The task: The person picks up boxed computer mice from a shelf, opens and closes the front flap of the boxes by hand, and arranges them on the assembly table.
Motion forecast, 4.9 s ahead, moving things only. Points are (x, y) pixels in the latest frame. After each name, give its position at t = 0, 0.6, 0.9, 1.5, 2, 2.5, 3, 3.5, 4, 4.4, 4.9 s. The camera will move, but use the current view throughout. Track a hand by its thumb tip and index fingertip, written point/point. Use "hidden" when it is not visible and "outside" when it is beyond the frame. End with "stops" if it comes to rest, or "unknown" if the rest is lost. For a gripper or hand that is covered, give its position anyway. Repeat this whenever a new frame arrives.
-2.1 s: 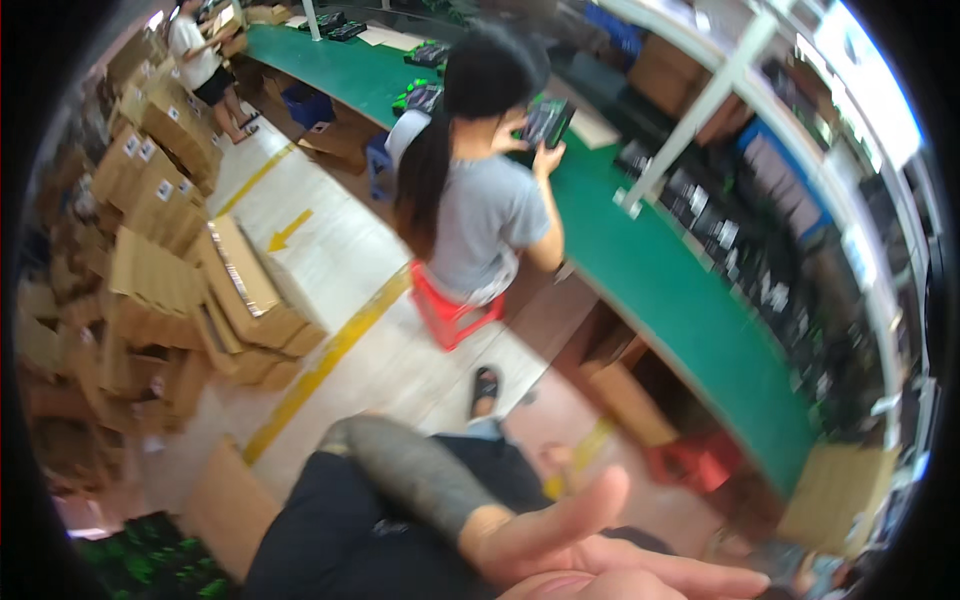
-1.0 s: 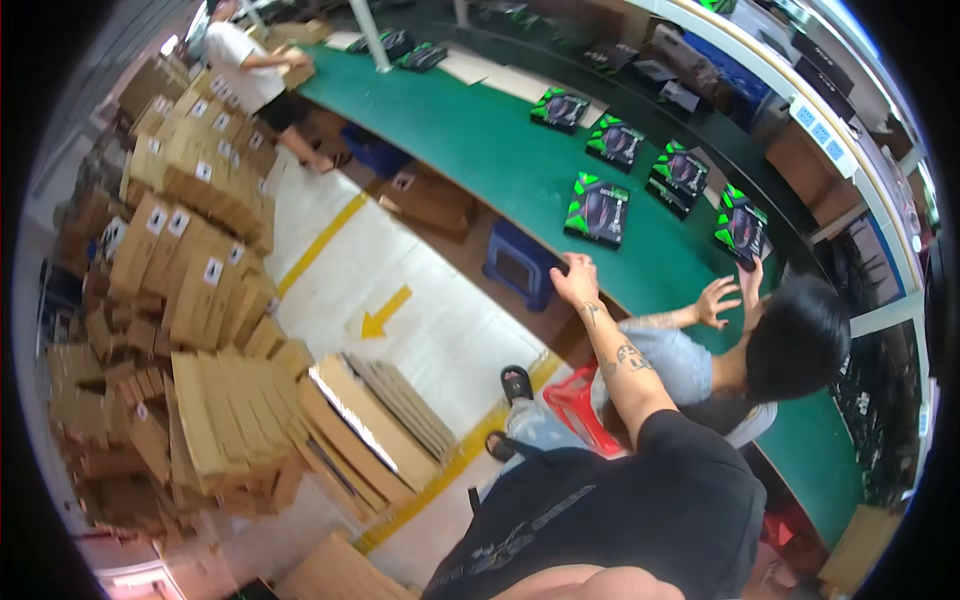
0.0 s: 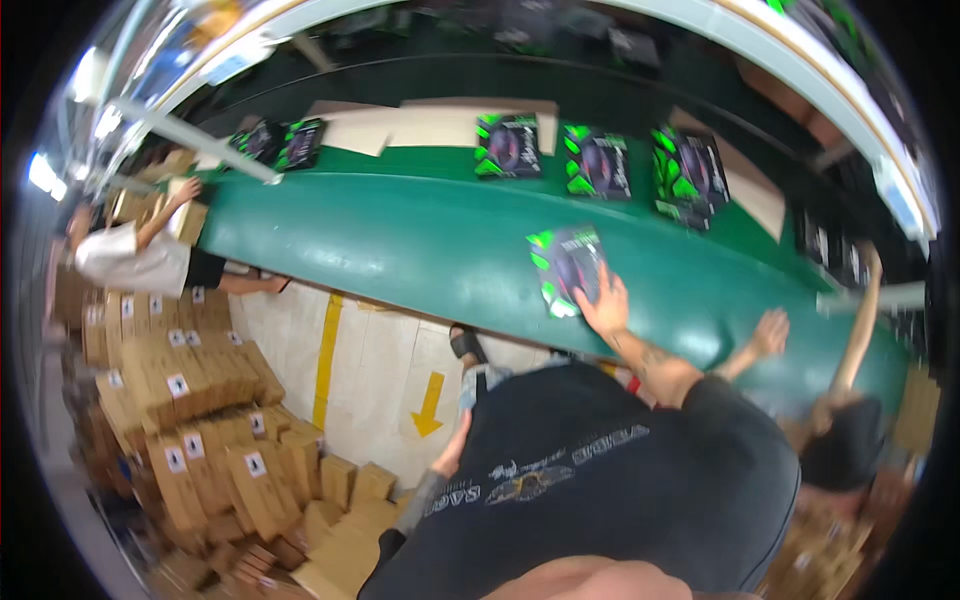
black and green mouse box: (567, 270) (380, 244) (385, 246) (410, 232) stops
left hand: (473, 381)/(460, 363) (424, 273)/(419, 245) (427, 264)/(415, 234) (570, 406)/(569, 396) (656, 510)/(647, 490) unknown
right hand: (581, 293)/(608, 264) (570, 345)/(575, 346) (547, 432)/(549, 441) (605, 474)/(606, 470) (593, 547)/(593, 545) (662, 559)/(659, 554) (730, 552)/(727, 545) (815, 492)/(812, 490) (821, 456)/(817, 457) (843, 427)/(840, 425) (862, 407)/(859, 403)

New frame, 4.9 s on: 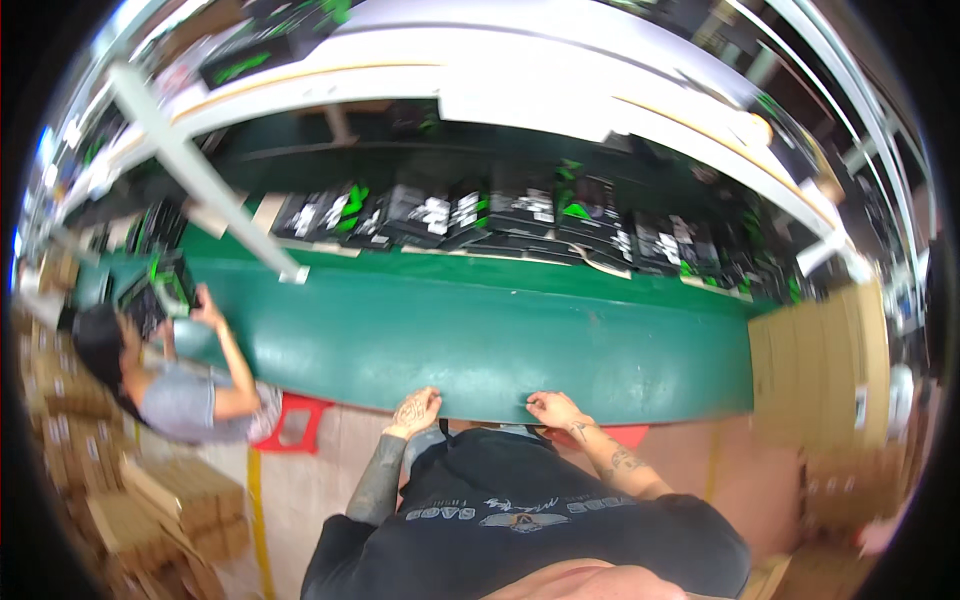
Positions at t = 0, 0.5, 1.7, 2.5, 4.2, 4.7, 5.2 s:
left hand: (441, 399)/(438, 395) (449, 408)/(441, 395) (430, 105)/(405, 95) (398, 146)/(385, 127) unknown
right hand: (531, 407)/(532, 401) (545, 414)/(551, 410) (552, 109)/(563, 105) (510, 154)/(517, 147) (548, 347)/(560, 323) (543, 420)/(544, 385) (410, 497)/(401, 477)

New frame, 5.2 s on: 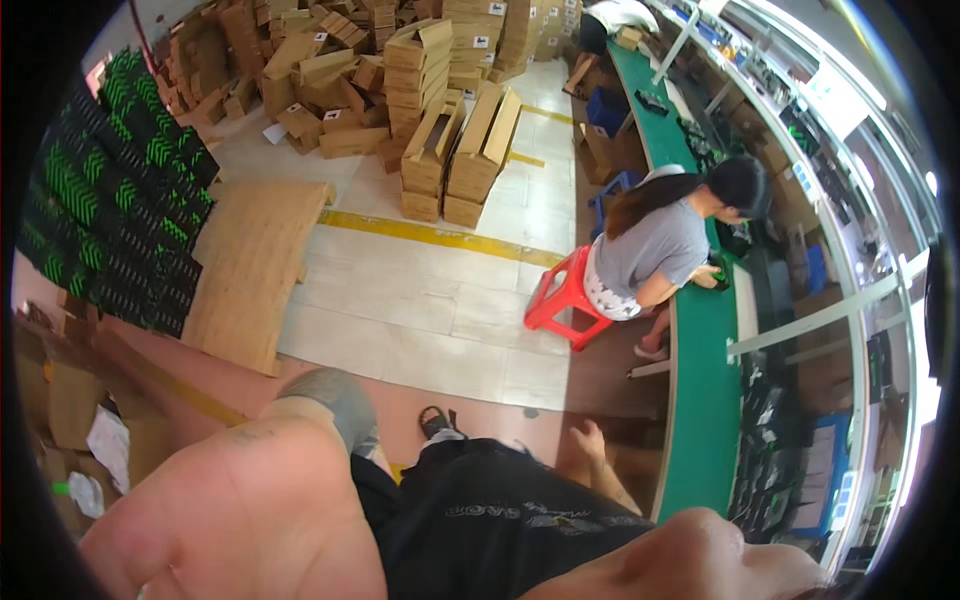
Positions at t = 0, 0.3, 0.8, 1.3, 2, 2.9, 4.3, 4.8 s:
black and green mouse box: (763, 399) (763, 399) (763, 399) (763, 399) (757, 405) (698, 459) (687, 446) (705, 445)
black and green mouse box: hidden hidden hidden hidden (794, 394) (803, 457) (782, 392) (800, 404)
right hand: (573, 427)/(584, 417) (553, 424)/(566, 412) (602, 515)/(600, 517) (578, 533)/(574, 533) (601, 499)/(597, 498) (691, 480)/(685, 480) (677, 456)/(692, 467) (695, 462)/(690, 473)

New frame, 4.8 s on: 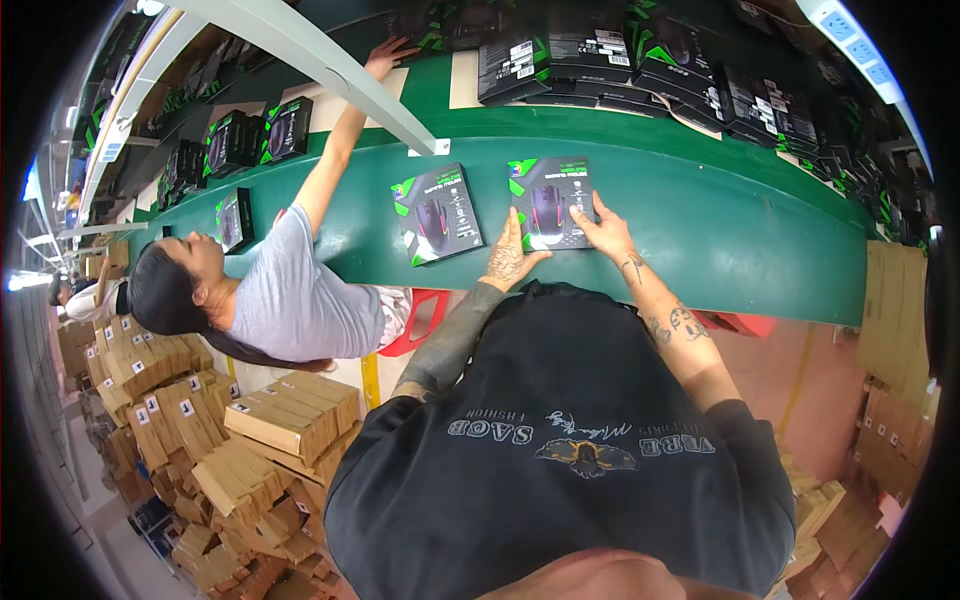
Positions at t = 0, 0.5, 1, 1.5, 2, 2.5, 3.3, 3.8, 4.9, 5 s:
black and green mouse box: (550, 202) (560, 200) (465, 209) (457, 201) (281, 171) (295, 101) (363, 47) (363, 47) hidden hidden
black and green mouse box: (437, 213) (437, 213) (437, 213) (406, 211) (212, 210) (292, 109) hidden hidden hidden hidden
black and green mouse box: (513, 67) (513, 67) (513, 67) (513, 67) (513, 67) (513, 67) (501, 72) (506, 95) (545, 202) (544, 202)
black and green mouse box: (588, 49) (588, 49) (588, 49) (588, 49) (588, 49) (588, 49) (576, 61) (576, 58) (623, 215) (624, 213)
left hand: (550, 254)/(511, 208) (506, 252)/(509, 251) (474, 263)/(436, 226) (436, 225)/(435, 219) (302, 238)/(290, 223) (329, 105)/(335, 109) (474, 83)/(486, 95) (503, 125)/(474, 130) (534, 245)/(499, 209) (524, 241)/(494, 213)
right hand: (578, 210)/(596, 196) (588, 249)/(605, 198) (525, 201)/(522, 201) (487, 187)/(504, 184) (516, 199)/(504, 193) (560, 259)/(569, 242) (595, 67)/(592, 96) (600, 72)/(595, 86) (644, 222)/(667, 205) (647, 220)/(664, 205)

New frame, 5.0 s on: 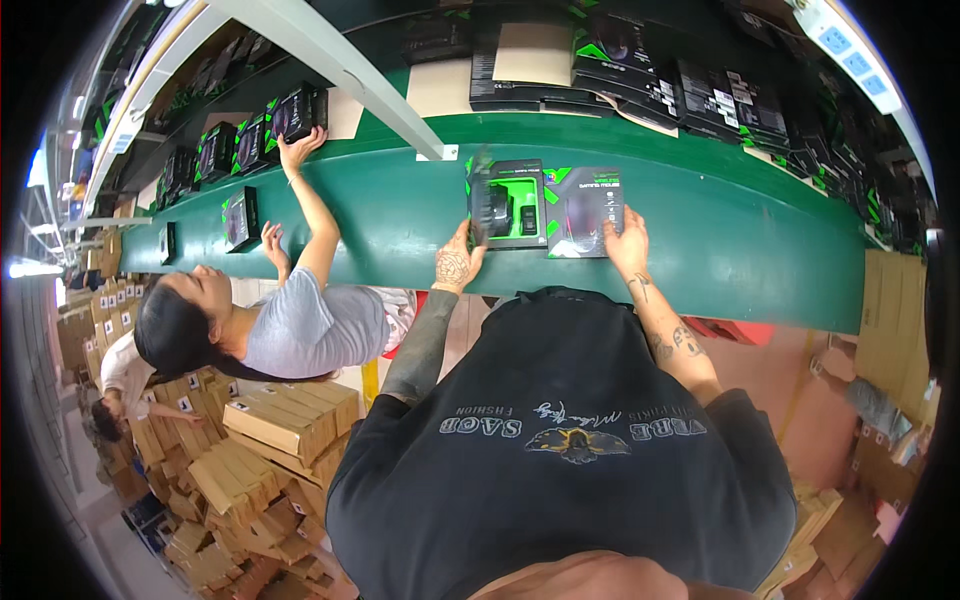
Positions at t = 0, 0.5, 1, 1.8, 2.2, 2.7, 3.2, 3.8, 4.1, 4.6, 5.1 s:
black and green mouse box: (507, 204) (509, 214) (510, 214) (513, 224) (500, 247) (324, 150) (341, 113) (341, 113) (341, 113) hidden hidden
black and green mouse box: (583, 211) (594, 207) (601, 217) (603, 214) (504, 226) (308, 132) (351, 96) (351, 96) (351, 96) hidden hidden
black and green mouse box: (612, 45) (612, 45) (612, 45) (612, 45) (612, 45) (612, 45) (612, 45) (579, 42) (613, 56) (593, 217) (644, 232)
black and green mouse box: hidden hidden hidden hidden hidden hidden (590, 59) (590, 59) (623, 65) (572, 217) (590, 226)
left hand: (491, 242)/(464, 217) (475, 267)/(474, 265) (477, 264)/(467, 253) (494, 240)/(480, 236) (469, 254)/(463, 243) (305, 163)/(313, 166) (391, 165)/(374, 169) (559, 36)/(546, 50) (594, 59)/(574, 52) (541, 229)/(521, 211) (580, 281)/(556, 232)
right hand: (607, 217)/(625, 203) (561, 283)/(564, 242) (549, 301)/(560, 256) (633, 237)/(638, 209) (565, 240)/(556, 231) (598, 271)/(605, 266) (639, 325)/(637, 327) (641, 259)/(638, 252) (644, 78)/(642, 79) (623, 238)/(632, 214) (661, 262)/(681, 240)

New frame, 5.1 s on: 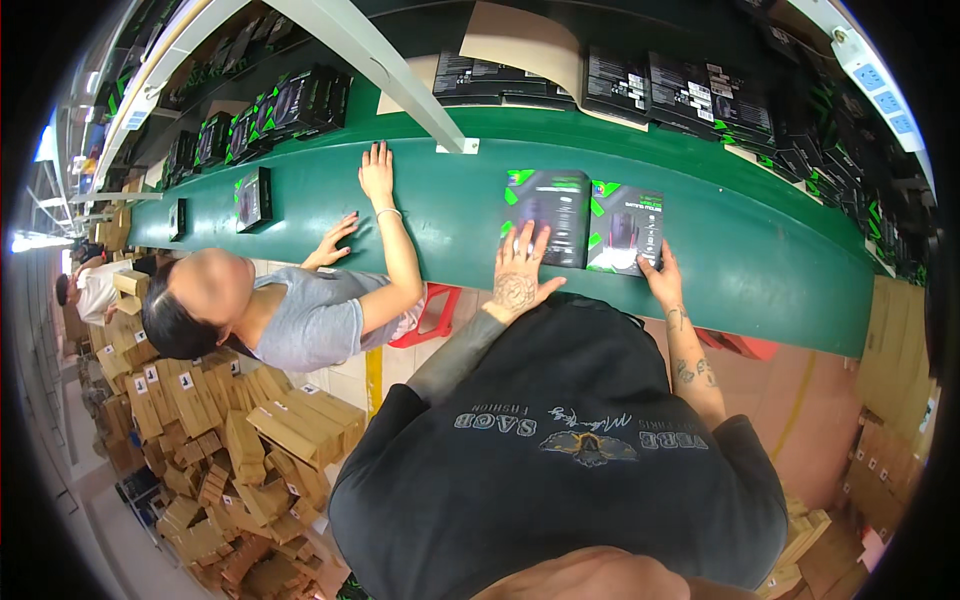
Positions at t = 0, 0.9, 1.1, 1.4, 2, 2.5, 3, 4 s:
black and green mouse box: (626, 228) (627, 232) (631, 236) (627, 240) (621, 228) (561, 226) (308, 186) (324, 105)
black and green mouse box: (545, 217) (546, 219) (548, 223) (543, 226) (541, 228) (537, 258) (273, 236) (331, 120)
left hand: (553, 271)/(531, 223) (499, 243)/(501, 250) (498, 262)/(499, 264) (497, 267)/(491, 263) (528, 242)/(501, 220) (537, 244)/(515, 227) (330, 227)/(284, 215) (324, 131)/(339, 130)
right hand: (640, 258)/(664, 238) (591, 270)/(595, 250) (571, 314)/(584, 260) (578, 316)/(591, 263) (654, 250)/(664, 230) (591, 245)/(590, 229) (580, 232)/(569, 227) (636, 307)/(637, 307)

